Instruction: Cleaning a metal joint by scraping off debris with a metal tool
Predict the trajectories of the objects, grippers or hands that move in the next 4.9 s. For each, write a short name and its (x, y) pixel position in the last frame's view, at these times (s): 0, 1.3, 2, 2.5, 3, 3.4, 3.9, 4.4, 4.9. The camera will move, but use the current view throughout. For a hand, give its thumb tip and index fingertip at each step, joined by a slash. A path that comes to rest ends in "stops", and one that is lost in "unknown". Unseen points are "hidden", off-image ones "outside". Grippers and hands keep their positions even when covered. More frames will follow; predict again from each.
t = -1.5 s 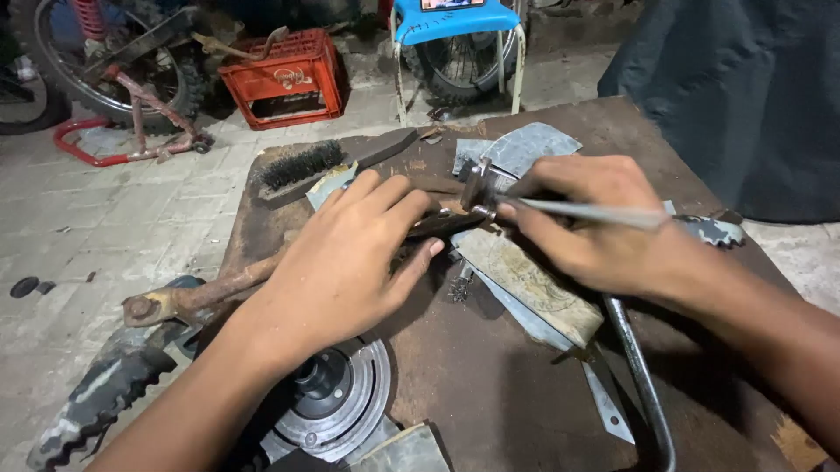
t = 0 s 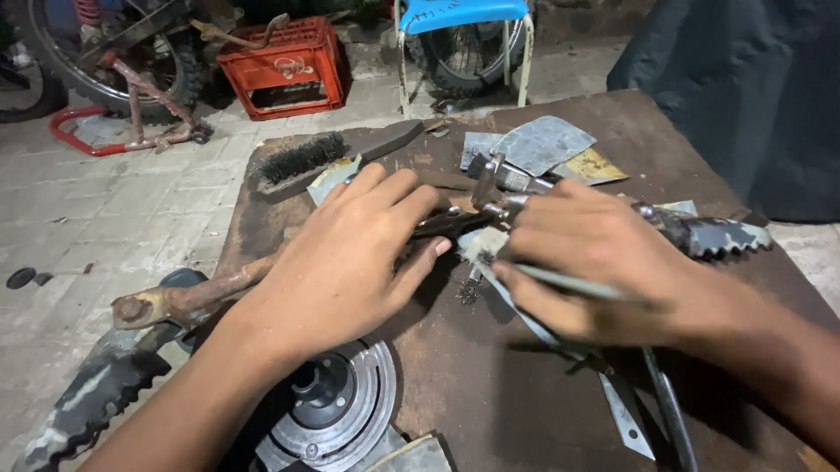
small wire brush with grey metal tube handle: (558, 279) (519, 301) (534, 289) (508, 272) (469, 262) (479, 289) (484, 282) (491, 291) (472, 269)
left hand: (444, 243)/(436, 218) (421, 277)/(421, 162) (458, 276)/(469, 213) (441, 241)/(449, 203) (385, 250)/(363, 239) (382, 236)/(354, 247) (383, 243)/(355, 246) (382, 242)/(361, 247) (388, 243)/(362, 241)
right hand: (494, 269)/(524, 284) (462, 287)/(446, 273) (456, 286)/(451, 248) (478, 278)/(456, 241) (454, 267)/(439, 237) (483, 291)/(454, 289) (486, 293)/(453, 280) (474, 293)/(506, 316) (470, 282)/(458, 277)

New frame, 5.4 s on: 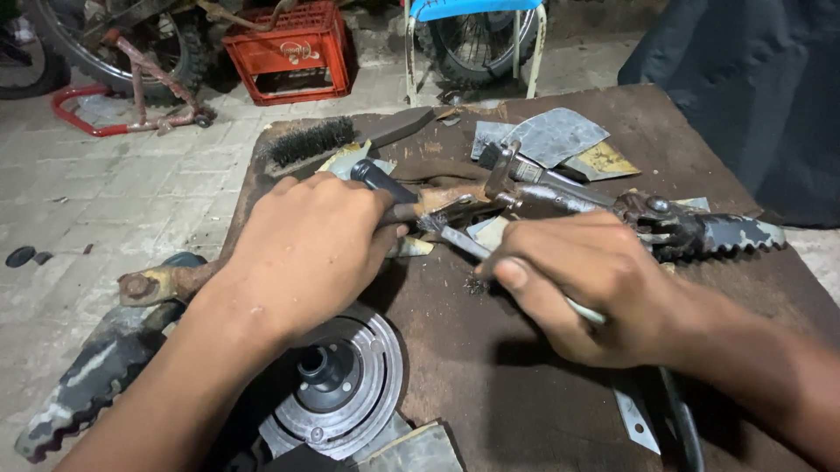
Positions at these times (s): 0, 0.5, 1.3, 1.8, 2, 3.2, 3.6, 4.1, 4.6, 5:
small wire brush with grey metal tube handle: (512, 269) (496, 255) (547, 291) (540, 266) (559, 265) (535, 296) (521, 275) (521, 272) (518, 274) (511, 298)
right hand: (509, 267)/(495, 278) (479, 266)/(499, 282) (509, 288)/(564, 309) (500, 269)/(541, 301) (538, 259)/(581, 297) (491, 296)/(540, 326) (486, 287)/(531, 301) (489, 278)/(529, 297) (485, 284)/(526, 303) (483, 312)/(532, 328)

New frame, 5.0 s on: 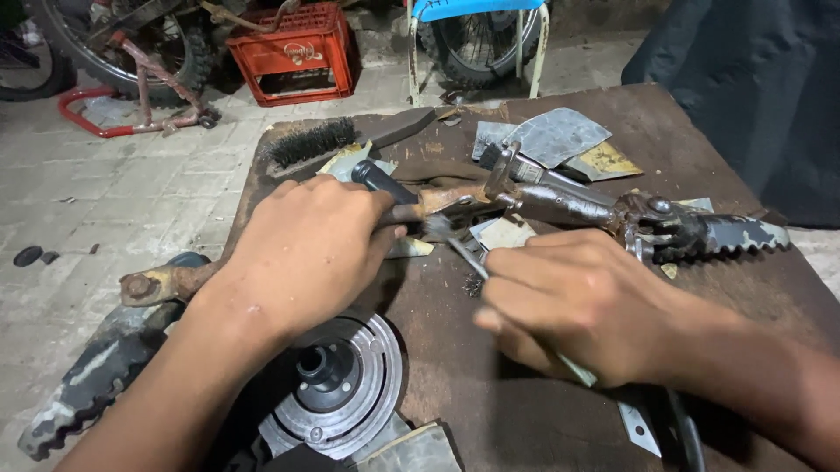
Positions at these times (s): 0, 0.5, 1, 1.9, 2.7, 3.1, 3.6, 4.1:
small wire brush with grey metal tube handle: (509, 300) (501, 309) (504, 296) (524, 306) (491, 307) (526, 294) (532, 309) (544, 317)
left hand: (395, 230)/(370, 233) (393, 230)/(378, 227) (394, 231)/(366, 234) (397, 231)/(370, 235) (392, 229)/(370, 234) (396, 230)/(370, 234) (397, 234)/(380, 226) (406, 247)/(380, 218)
right hand: (481, 315)/(531, 330) (461, 317)/(504, 324) (465, 300)/(508, 325) (486, 312)/(532, 320) (476, 309)/(493, 319) (484, 294)/(523, 304) (470, 306)/(520, 312) (495, 328)/(546, 346)

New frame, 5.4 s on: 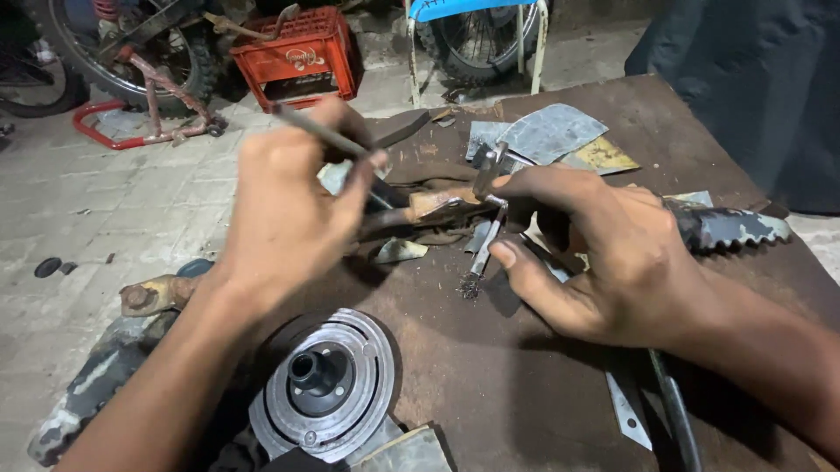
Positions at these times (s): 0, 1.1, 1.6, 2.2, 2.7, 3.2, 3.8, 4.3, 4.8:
small wire brush with grey metal tube handle: (335, 140) (371, 200) (349, 195) (363, 214) (388, 226) (418, 226) (424, 223) (414, 227) (397, 193)
left hand: (380, 157)/(372, 153) (420, 207)/(410, 215) (395, 181)/(388, 196) (375, 192)/(373, 188) (422, 218)/(408, 219) (407, 225)/(439, 202) (424, 224)/(444, 221) (397, 238)/(422, 198) (426, 225)/(417, 222)
right hand: (497, 248)/(515, 185) (484, 256)/(490, 202) (485, 256)/(488, 205) (485, 267)/(484, 213) (480, 268)/(479, 222) (482, 268)/(480, 222) (488, 269)/(493, 226) (485, 272)/(490, 236) (483, 271)/(488, 238)

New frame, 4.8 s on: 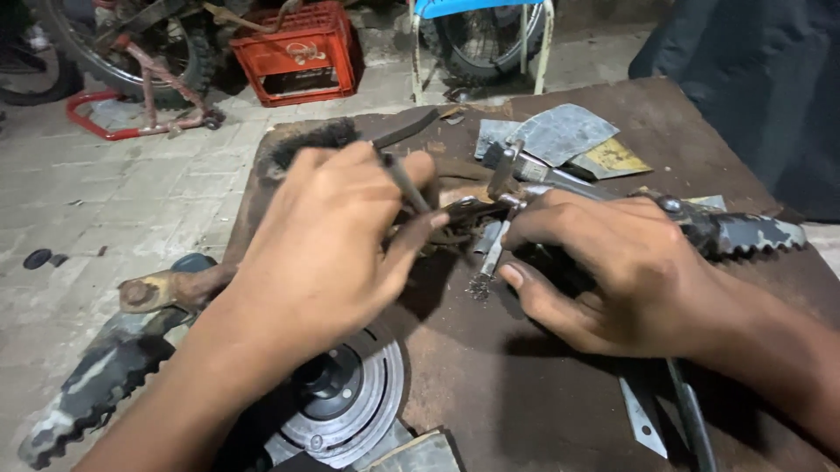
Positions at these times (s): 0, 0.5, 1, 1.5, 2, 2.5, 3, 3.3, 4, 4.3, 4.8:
small wire brush with grey metal tube handle: (409, 190) (462, 243) (426, 189) (419, 185) (409, 192) (402, 186) (381, 175) (390, 175) (391, 185) (373, 168) (383, 196)
left hand: (439, 224)/(430, 220) (496, 212)/(460, 196) (430, 212)/(425, 191) (410, 183)/(408, 172) (411, 200)/(411, 214) (391, 181)/(407, 177) (402, 171)/(388, 170) (390, 181)/(393, 157) (401, 179)/(398, 171) (407, 171)/(396, 175) (406, 227)/(434, 201)

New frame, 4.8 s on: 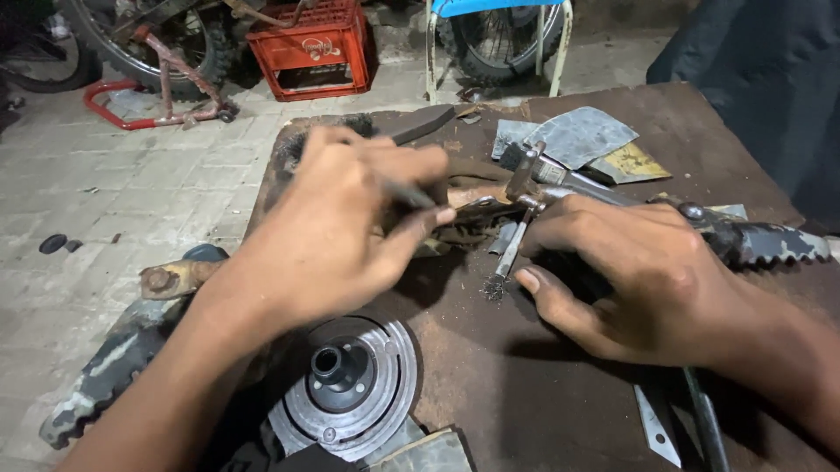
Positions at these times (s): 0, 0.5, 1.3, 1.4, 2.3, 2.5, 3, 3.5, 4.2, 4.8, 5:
small wire brush with grey metal tube handle: (404, 193) (413, 200) (388, 192) (389, 195) (393, 195) (392, 180) (397, 199) (377, 147) (420, 160) (406, 171) (389, 153)
left hand: (426, 224)/(455, 199) (457, 247)/(465, 221) (432, 178)/(418, 209) (415, 200)/(434, 206) (452, 210)/(425, 222) (433, 197)/(423, 205) (426, 207)/(414, 224) (438, 162)/(415, 182) (472, 203)/(413, 240) (430, 202)/(413, 213) (440, 179)/(406, 197)

